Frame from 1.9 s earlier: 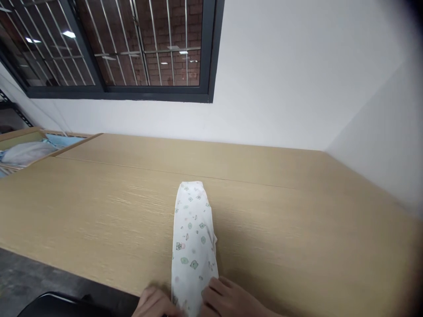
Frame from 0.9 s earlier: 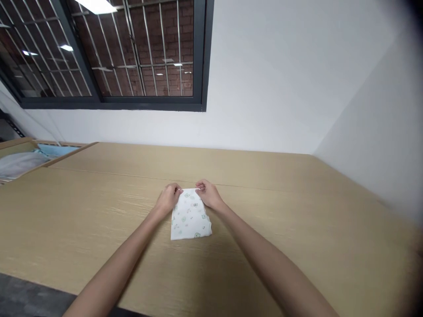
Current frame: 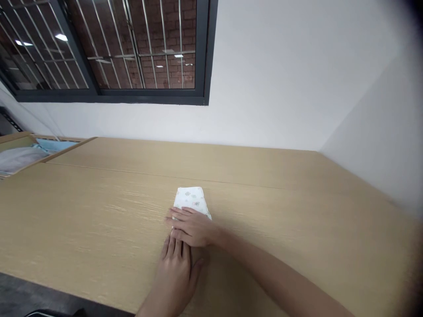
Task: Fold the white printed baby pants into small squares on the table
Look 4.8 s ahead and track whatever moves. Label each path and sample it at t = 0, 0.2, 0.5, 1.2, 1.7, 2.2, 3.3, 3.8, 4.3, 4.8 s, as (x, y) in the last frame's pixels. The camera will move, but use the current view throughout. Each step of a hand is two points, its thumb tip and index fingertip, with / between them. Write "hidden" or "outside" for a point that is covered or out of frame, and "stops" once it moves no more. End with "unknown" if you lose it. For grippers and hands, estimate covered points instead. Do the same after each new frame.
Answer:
white printed baby pants: (191, 206) (191, 206) (191, 206) (193, 209) (191, 199) (189, 197) (191, 197) (190, 197) (193, 193) (197, 205)
left hand: (196, 257)/(188, 238) (195, 257)/(187, 233) (190, 251)/(187, 232) (179, 217)/(178, 222) (179, 199)/(177, 198) (179, 193)/(176, 186) (186, 202)/(181, 188) (190, 208)/(189, 192) (184, 195)/(186, 193) (189, 212)/(189, 198)
right hand: (173, 233)/(164, 220) (179, 216)/(172, 204) (185, 201)/(180, 190) (205, 235)/(199, 212) (201, 191)/(202, 194) (202, 189)/(204, 184) (201, 197)/(199, 184) (200, 208)/(195, 190) (203, 189)/(201, 184) (202, 192)/(206, 186)

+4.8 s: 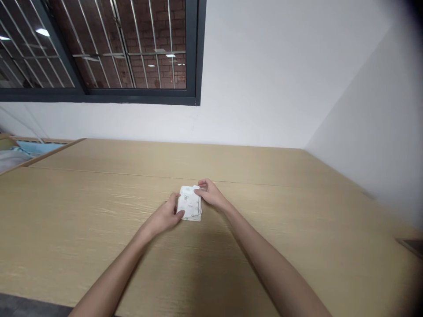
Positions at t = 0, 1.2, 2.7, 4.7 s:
white printed baby pants: (190, 203) (187, 201) (190, 204) outside
left hand: (182, 211)/(182, 198) (203, 242)/(209, 220) (182, 205)/(177, 210) unknown
right hand: (195, 191)/(198, 185) (180, 209)/(173, 205) (193, 192)/(194, 189) outside/(52, 313)

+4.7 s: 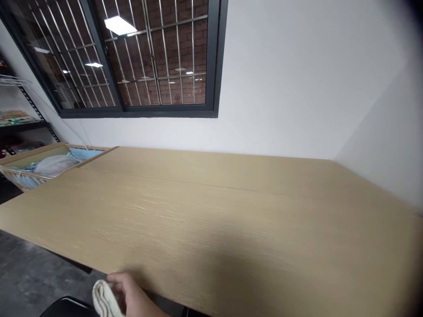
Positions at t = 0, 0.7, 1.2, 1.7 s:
white printed baby pants: (106, 300) (122, 287) (196, 246) (204, 239)
right hand: outside/(105, 279) (162, 261)/(147, 259) (228, 206)/(218, 203) (230, 198)/(225, 198)

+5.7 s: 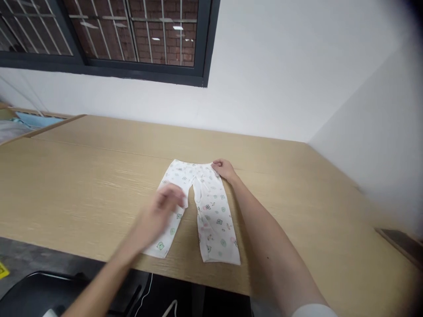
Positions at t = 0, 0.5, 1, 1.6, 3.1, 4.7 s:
white printed baby pants: (197, 203) (190, 204) (185, 203) (166, 211) (167, 210) (186, 222)
left hand: (189, 202)/(192, 204) (247, 268)/(236, 248) (215, 245)/(212, 263) (139, 245)/(139, 257) (148, 258)/(160, 249) unknown
right hand: (213, 166)/(213, 164) (212, 166)/(214, 166) (205, 156)/(209, 153) (175, 161)/(173, 157) (172, 172)/(171, 161) (202, 273)/(197, 272)

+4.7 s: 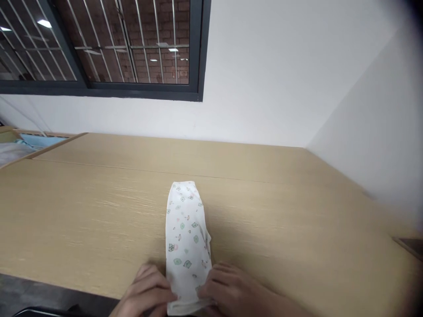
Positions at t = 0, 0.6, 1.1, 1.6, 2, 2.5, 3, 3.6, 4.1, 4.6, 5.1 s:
white printed baby pants: (187, 242) (185, 206) (187, 204) (185, 205) (185, 205) (185, 205) (185, 205) (185, 191) (185, 188) stops
right hand: (207, 305)/(201, 304) (191, 177)/(191, 176) (189, 179)/(187, 176) (160, 257)/(146, 242) (173, 217)/(163, 208) (181, 193)/(175, 181) (193, 226)/(187, 206) (193, 189)/(194, 184) (193, 182)/(196, 176) (183, 194)/(179, 180) (191, 189)/(192, 176)

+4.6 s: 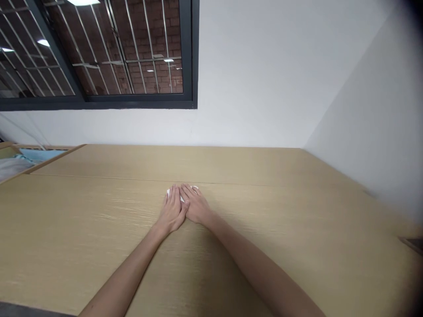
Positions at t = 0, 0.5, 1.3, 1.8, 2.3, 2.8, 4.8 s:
white printed baby pants: (182, 195) (182, 195) (184, 192) (185, 206) (179, 201) (179, 201) outside
left hand: (188, 201)/(179, 187) (183, 204)/(168, 189) (173, 199)/(176, 195) (177, 211)/(177, 201) (195, 233)/(198, 216) (199, 235)/(192, 215) unknown
right hand: (180, 202)/(177, 189) (189, 197)/(190, 184) (193, 193)/(190, 185) (188, 190)/(192, 184) (178, 215)/(166, 206) (187, 202)/(180, 193) outside

